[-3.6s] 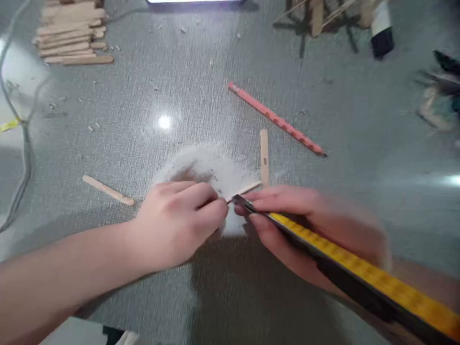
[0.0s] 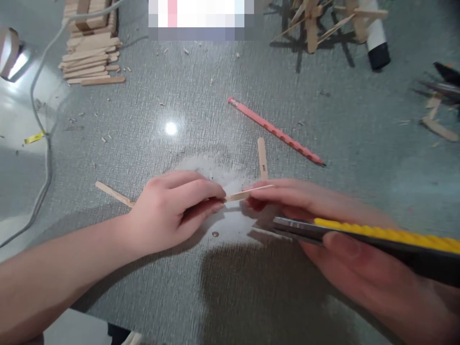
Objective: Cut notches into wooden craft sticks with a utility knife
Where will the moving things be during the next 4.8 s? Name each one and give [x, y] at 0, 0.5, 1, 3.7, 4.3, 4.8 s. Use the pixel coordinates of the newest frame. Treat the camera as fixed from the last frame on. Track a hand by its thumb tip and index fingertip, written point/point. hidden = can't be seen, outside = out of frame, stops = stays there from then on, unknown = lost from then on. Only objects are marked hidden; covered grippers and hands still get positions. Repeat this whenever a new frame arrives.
yellow and black utility knife: [370, 241] [360, 256] [364, 248] hidden [388, 261] [336, 260]
wooden craft stick: [239, 196] [233, 199] [224, 204] hidden [228, 206] [223, 207]
left hand: [216, 202]/[222, 202] [210, 204]/[213, 206] [196, 184]/[202, 189] [209, 206]/[217, 206] [210, 197]/[216, 202] [210, 195]/[220, 205]
right hand: [320, 231]/[262, 199] [295, 248]/[248, 207] [298, 241]/[252, 207] unknown

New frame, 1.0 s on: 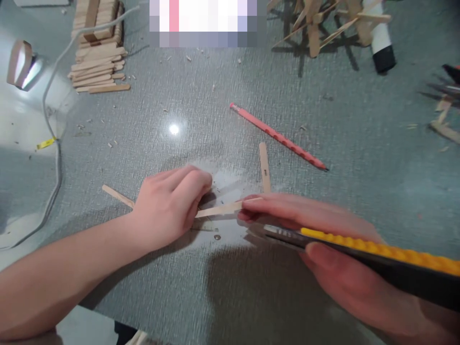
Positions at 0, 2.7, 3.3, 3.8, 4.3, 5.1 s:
yellow and black utility knife: [363, 255] hidden [385, 269] [335, 266] [321, 258] [298, 276]
left hand: [199, 188]/[204, 193] [211, 210]/[220, 210] [213, 201]/[218, 205] [213, 199]/[222, 209] [213, 199]/[223, 213] [209, 199]/[223, 211]

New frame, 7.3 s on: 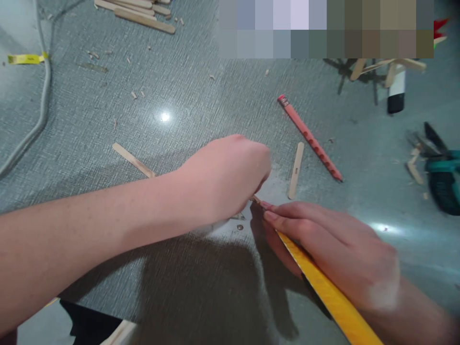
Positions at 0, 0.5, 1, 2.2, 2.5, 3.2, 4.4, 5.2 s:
yellow and black utility knife: [322, 286] [325, 281] [348, 269] [406, 223] [401, 198] [391, 200] [434, 250] [399, 285]
wooden craft stick: [257, 199] [257, 200] [254, 198] [262, 216] [309, 254] [318, 259] [250, 222] [251, 219]
left hand: [232, 188]/[241, 200] [230, 186]/[242, 200] [236, 189]/[246, 199] [259, 188]/[248, 194] [281, 210]/[272, 217] [273, 215]/[270, 234] [258, 238]/[256, 196] [241, 233]/[276, 203]
right hand: [285, 222]/[276, 238] [288, 225]/[281, 243] [273, 222]/[273, 218] [282, 205]/[288, 213] [334, 216]/[324, 215] [331, 222]/[322, 220] [328, 226]/[339, 216] [284, 232]/[286, 234]

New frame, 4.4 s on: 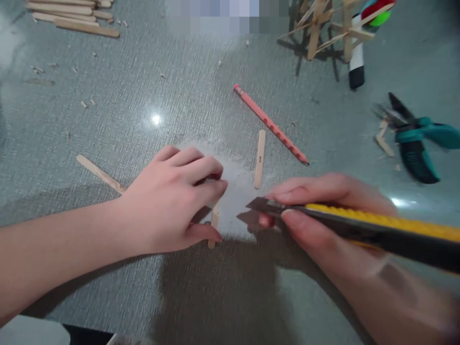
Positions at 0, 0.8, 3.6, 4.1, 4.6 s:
yellow and black utility knife: [359, 228] [332, 266] [318, 270] [311, 269] [294, 273]
left hand: [223, 233]/[220, 192] [210, 231]/[239, 196] [216, 227]/[241, 198] stops
right hand: [279, 214]/[283, 204] [244, 225]/[239, 227] [242, 224]/[249, 245] [241, 222]/[242, 237] [238, 227]/[247, 248]

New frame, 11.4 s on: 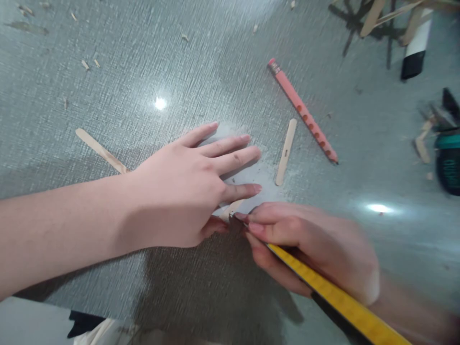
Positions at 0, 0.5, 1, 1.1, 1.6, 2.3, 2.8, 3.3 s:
yellow and black utility knife: [320, 286] [319, 286] [317, 286] [329, 290] [313, 287] [330, 288] [318, 288] [412, 256]
wooden craft stick: [231, 209] [232, 209] [231, 208] [231, 209] [232, 209] [233, 208] [232, 208] [240, 206]
left hand: [226, 221]/[255, 192] [223, 226]/[256, 192] [222, 223]/[256, 192] [224, 224]/[256, 193] [219, 222]/[255, 192] [223, 224]/[256, 194] [222, 223]/[256, 193] [230, 222]/[226, 214]

